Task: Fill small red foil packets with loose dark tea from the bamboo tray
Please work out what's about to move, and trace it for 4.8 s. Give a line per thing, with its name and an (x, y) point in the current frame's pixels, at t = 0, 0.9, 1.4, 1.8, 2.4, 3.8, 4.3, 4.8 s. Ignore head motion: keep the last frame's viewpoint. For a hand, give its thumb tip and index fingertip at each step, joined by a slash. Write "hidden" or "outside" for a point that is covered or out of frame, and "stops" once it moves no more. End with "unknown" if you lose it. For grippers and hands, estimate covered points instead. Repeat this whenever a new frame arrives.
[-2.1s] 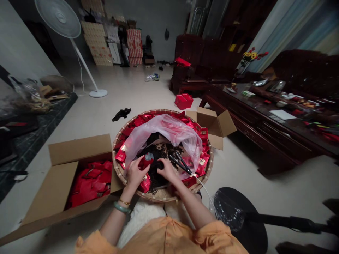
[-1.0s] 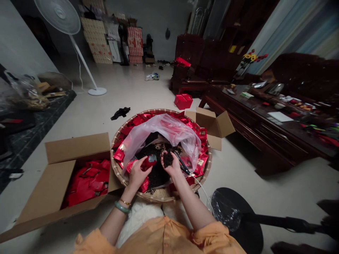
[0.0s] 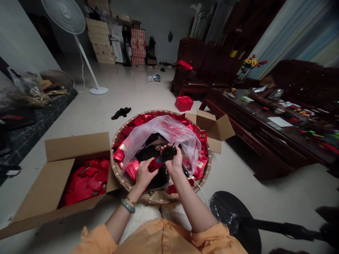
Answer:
handful of dark tea leaves: (168, 152) (160, 155) hidden hidden hidden hidden hidden hidden
left hand: (156, 168)/(154, 158) (157, 166)/(154, 156) (157, 166)/(152, 157) (156, 168)/(155, 158) (154, 168)/(151, 156) (156, 175)/(156, 165) (155, 169)/(158, 162) (151, 168)/(151, 164)
right hand: (175, 146)/(171, 146) (170, 146)/(158, 150) (166, 151)/(162, 150) (160, 161)/(159, 163) (159, 165)/(155, 163) (159, 163)/(158, 164) (156, 168)/(156, 169) (162, 177)/(162, 172)

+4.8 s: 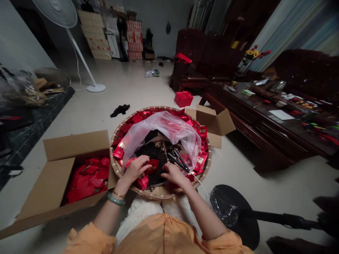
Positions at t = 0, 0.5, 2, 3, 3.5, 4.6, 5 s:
red foil tea packet: (151, 166) (151, 166) (153, 165) (153, 165) (155, 173) (155, 167) (155, 170)
left hand: (150, 165)/(150, 162) (150, 164)/(150, 163) (151, 165)/(153, 167) (152, 164)/(154, 157) (155, 160)/(156, 156) (161, 174)/(160, 162) (162, 174)/(160, 164)
right hand: (162, 173)/(162, 169) (160, 178)/(159, 173) (158, 158)/(156, 156) (155, 166)/(156, 165) (157, 162)/(158, 163) (159, 168)/(160, 169) (160, 161)/(163, 165)

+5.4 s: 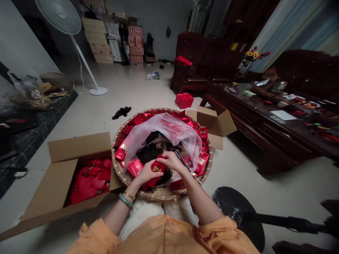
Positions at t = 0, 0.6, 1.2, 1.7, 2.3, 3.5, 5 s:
red foil tea packet: (156, 171) (158, 163) (157, 163) (157, 165) (156, 163) (161, 162) (172, 154)
left hand: (162, 174)/(161, 163) (159, 175)/(158, 167) (159, 172)/(158, 161) (158, 173)/(158, 164) (157, 171)/(155, 161) (158, 163)/(156, 159) (170, 162)/(172, 161)
right hand: (156, 159)/(161, 164) (162, 152)/(167, 157) (161, 154)/(164, 161) (159, 157)/(163, 163) (164, 153)/(161, 154) (161, 166)/(159, 155) (186, 148)/(175, 147)

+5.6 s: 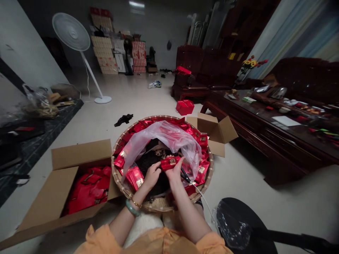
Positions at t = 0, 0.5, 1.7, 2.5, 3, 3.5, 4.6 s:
red foil tea packet: (171, 163) (164, 162) (161, 159) (169, 161) (160, 161) (155, 169) (155, 170)
left hand: (160, 170)/(164, 164) (152, 162)/(155, 158) unknown
right hand: (184, 156)/(174, 157) (169, 157)/(165, 154) (163, 159)/(162, 153) (183, 154)/(173, 156) (171, 157)/(174, 150) (156, 172)/(155, 165) (156, 166)/(152, 166)

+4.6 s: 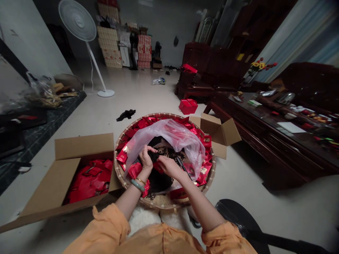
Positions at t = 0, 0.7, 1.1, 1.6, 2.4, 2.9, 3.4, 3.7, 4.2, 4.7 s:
left hand: (146, 147)/(154, 153) (153, 148)/(157, 149) (151, 147)/(157, 146) (154, 148)/(157, 145) (157, 165)/(159, 158) (154, 165)/(156, 163) (155, 164)/(157, 163) (153, 167)/(154, 167) (152, 168)/(155, 170) (155, 169)/(158, 172)
right hand: (159, 164)/(156, 164) (160, 164)/(157, 166) (161, 162)/(158, 163) (159, 165)/(158, 166) (160, 163)/(159, 165) (158, 163)/(156, 162) (160, 164)/(157, 164) (165, 181)/(164, 168) (165, 180)/(163, 176) (167, 164)/(166, 160)

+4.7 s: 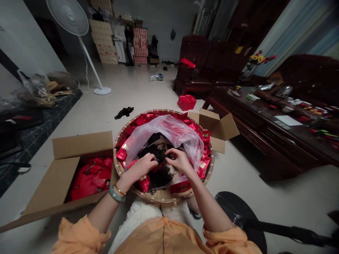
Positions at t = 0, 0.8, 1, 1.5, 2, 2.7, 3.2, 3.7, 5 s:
red foil tea packet: (156, 167) (157, 167) (158, 168) (159, 168) (158, 169) (161, 162) (160, 164) (160, 166) (160, 172)
left hand: (155, 165)/(158, 168) (155, 166)/(156, 168) (155, 166)/(156, 168) (156, 168)/(158, 169) (158, 170)/(159, 171) (162, 173)/(161, 164) (163, 172)/(161, 166) (163, 174)/(161, 167) (158, 167)/(158, 175)
right hand: (167, 159)/(165, 156) (161, 159)/(157, 153) (159, 158)/(157, 158) (162, 161)/(158, 159) (160, 170)/(161, 169) (164, 164)/(161, 160) (165, 160)/(165, 160) (167, 158)/(166, 155) (160, 150)/(169, 159)

